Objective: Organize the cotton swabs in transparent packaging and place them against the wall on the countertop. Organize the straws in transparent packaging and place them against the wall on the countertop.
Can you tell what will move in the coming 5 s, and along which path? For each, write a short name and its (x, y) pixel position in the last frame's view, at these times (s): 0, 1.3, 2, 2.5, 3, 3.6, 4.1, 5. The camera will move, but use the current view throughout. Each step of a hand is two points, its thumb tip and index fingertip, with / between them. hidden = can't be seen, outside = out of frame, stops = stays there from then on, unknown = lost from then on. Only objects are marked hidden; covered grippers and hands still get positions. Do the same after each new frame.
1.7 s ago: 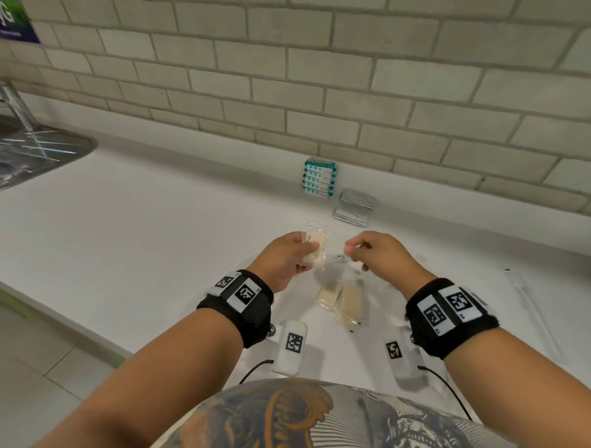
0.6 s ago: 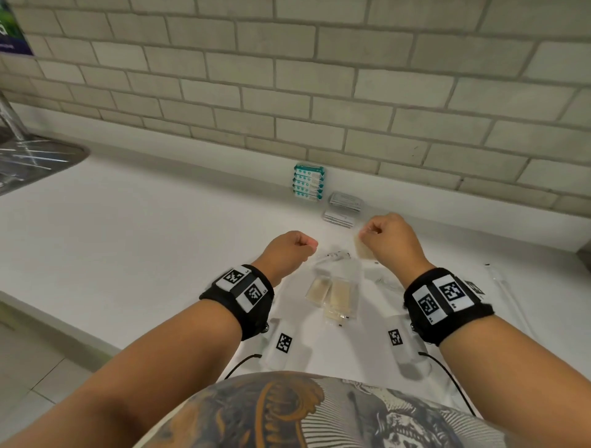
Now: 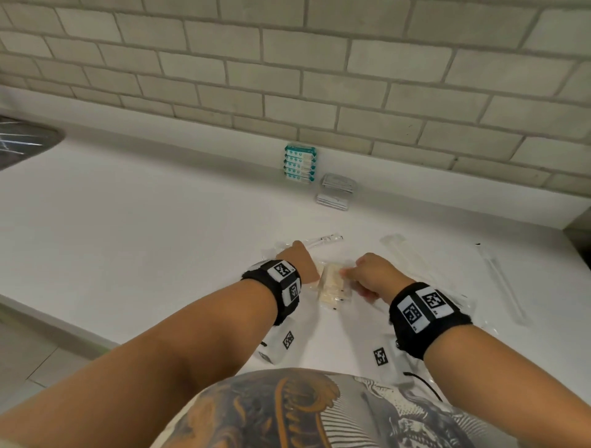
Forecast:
clear packets of cotton swabs: (331, 284) (324, 274) (330, 280) (331, 278) (325, 204) (322, 220) stops
left hand: (316, 273)/(300, 254) (312, 285)/(319, 282) (322, 295)/(329, 256) (326, 286)/(328, 258) (320, 209)/(315, 196) (319, 218)/(317, 216) (279, 222)/(272, 226) (342, 290)/(342, 254)
right hand: (341, 272)/(351, 280) (327, 288)/(334, 279) (337, 296)/(334, 277) (339, 289)/(339, 278) (327, 211)/(329, 209) (325, 218)/(327, 229) (324, 231)/(333, 235) (450, 299)/(458, 300)

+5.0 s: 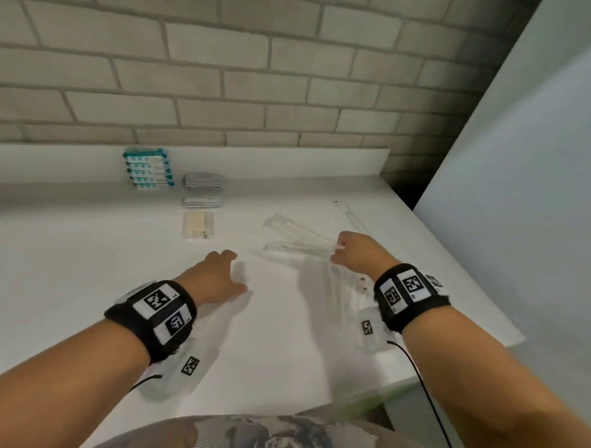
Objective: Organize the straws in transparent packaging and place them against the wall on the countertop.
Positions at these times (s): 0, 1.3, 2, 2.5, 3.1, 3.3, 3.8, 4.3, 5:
straw in clear wrapper: (197, 252) (197, 252) (208, 284) (275, 243) (275, 243) (280, 251) (295, 235) (293, 227) (268, 201)
straw in clear wrapper: (303, 248) (333, 252) (243, 249) (300, 222) (297, 217) stops
straw in clear wrapper: (353, 218) (353, 218) (327, 208) (311, 202) (319, 211) stops
straw in clear wrapper: hidden hidden hidden hidden (274, 227) (269, 209) (267, 241) (267, 223) (258, 197)
left hand: (246, 286)/(234, 252) (347, 266)/(334, 264) (218, 264)/(212, 276) (269, 220)/(237, 215) (258, 239)/(251, 234) (255, 201)/(251, 199) (263, 191)/(231, 178) (287, 258)/(264, 235) (272, 247)/(257, 207)
right hand: (334, 254)/(339, 253) (360, 234)/(373, 235) (293, 256)/(290, 255) (322, 217)/(329, 205) (291, 275)/(277, 237) (292, 277)/(274, 247) (308, 254)/(300, 242) (309, 255)/(299, 238) (276, 228)/(273, 224)

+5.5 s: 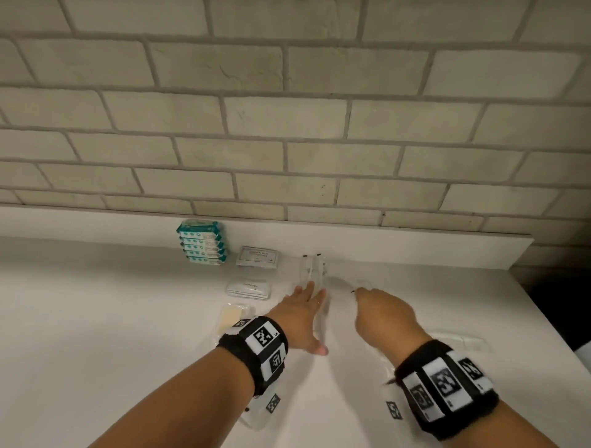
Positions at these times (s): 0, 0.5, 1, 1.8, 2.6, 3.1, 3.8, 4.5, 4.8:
straw in clear wrapper: (356, 293) (329, 297) (323, 280) stops
straw in clear wrapper: (401, 316) (401, 316) (374, 291) (350, 287) (343, 286) stops
straw in clear wrapper: (457, 340) (457, 340) (457, 340) (457, 340) (457, 340) (400, 283) (368, 296) stops
left hand: (322, 349)/(323, 288) (328, 340)/(329, 294) (346, 345)/(348, 301) (340, 334)/(342, 295) (353, 344)/(352, 292) (365, 341)/(361, 307) (356, 333)/(359, 304) (365, 343)/(365, 302) outside/(355, 436)
right hand: (367, 310)/(355, 291) (342, 303)/(339, 294) (393, 316)/(392, 303) (343, 311)/(359, 305) (400, 288)/(376, 277) (414, 300)/(413, 299) (371, 303)/(373, 298) (378, 295)/(383, 285) (414, 385)/(409, 366)

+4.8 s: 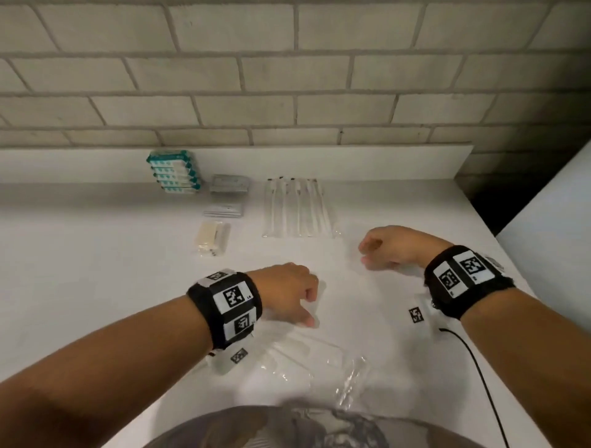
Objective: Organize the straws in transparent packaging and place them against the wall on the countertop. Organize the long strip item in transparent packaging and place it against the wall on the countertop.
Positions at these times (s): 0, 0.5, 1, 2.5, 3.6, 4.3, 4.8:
white comb in clear wrapper: (300, 342) (325, 323) (284, 289) (303, 305) (396, 235) (382, 234) (371, 230)
white comb in clear wrapper: hidden hidden (320, 427) (331, 294) (451, 240) (432, 232) (432, 240)
left hand: (319, 320)/(313, 299) (318, 342)/(313, 311) (282, 298)/(264, 287) (286, 312)/(279, 297) (396, 225)/(398, 224) (387, 259)/(369, 259) (383, 257)/(373, 245)
right hand: (360, 261)/(359, 251) (397, 372)/(392, 353) (354, 407)/(328, 367) (339, 308)/(351, 255) (430, 244)/(428, 237) (423, 279)/(399, 244) (418, 279)/(406, 239)

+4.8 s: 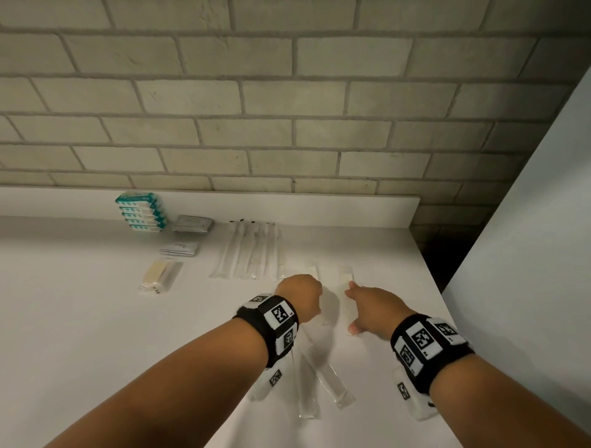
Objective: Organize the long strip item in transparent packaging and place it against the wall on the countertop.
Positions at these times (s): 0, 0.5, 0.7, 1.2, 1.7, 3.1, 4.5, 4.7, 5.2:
white comb in clear wrapper: (311, 274) (312, 259) (312, 259) (320, 258) (320, 258) (320, 258) (320, 258) (320, 258) hidden
white comb in clear wrapper: (348, 288) (327, 254) (325, 250) (334, 238) stops
white comb in clear wrapper: (330, 379) (330, 379) (330, 379) (290, 337) (321, 325) (326, 281) (365, 252) (369, 257) (363, 257)
left hand: (318, 302)/(314, 290) (309, 268)/(312, 252) (307, 262)/(311, 247) (304, 261)/(309, 249) (300, 259)/(308, 247) (328, 264)/(328, 249) (328, 266)/(327, 250) (327, 265)/(328, 248) (348, 269)/(345, 249)
right hand: (351, 328)/(346, 286) (329, 286)/(324, 253) (326, 275)/(322, 245) (287, 355)/(293, 319) (333, 333)/(325, 313) (316, 291)/(320, 276) (381, 274)/(386, 266) (379, 268)/(383, 267) (367, 269)/(363, 251)

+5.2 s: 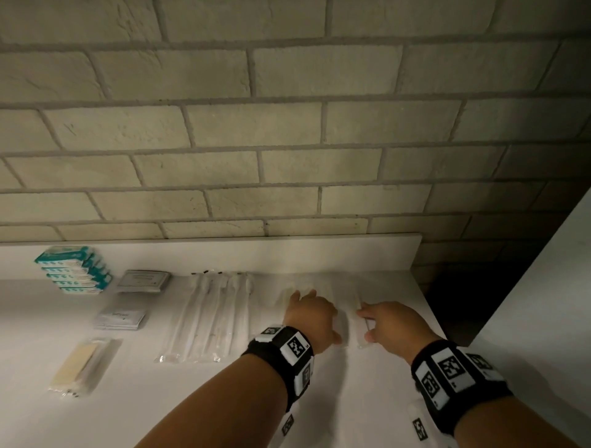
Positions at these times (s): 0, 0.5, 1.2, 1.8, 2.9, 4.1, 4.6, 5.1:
white comb in clear wrapper: (357, 314) (359, 315) (359, 315) (359, 315) (359, 315) (366, 299) (346, 300) (344, 295)
white comb in clear wrapper: hidden hidden hidden (373, 447) (408, 314) (414, 298) (394, 299) (384, 306)

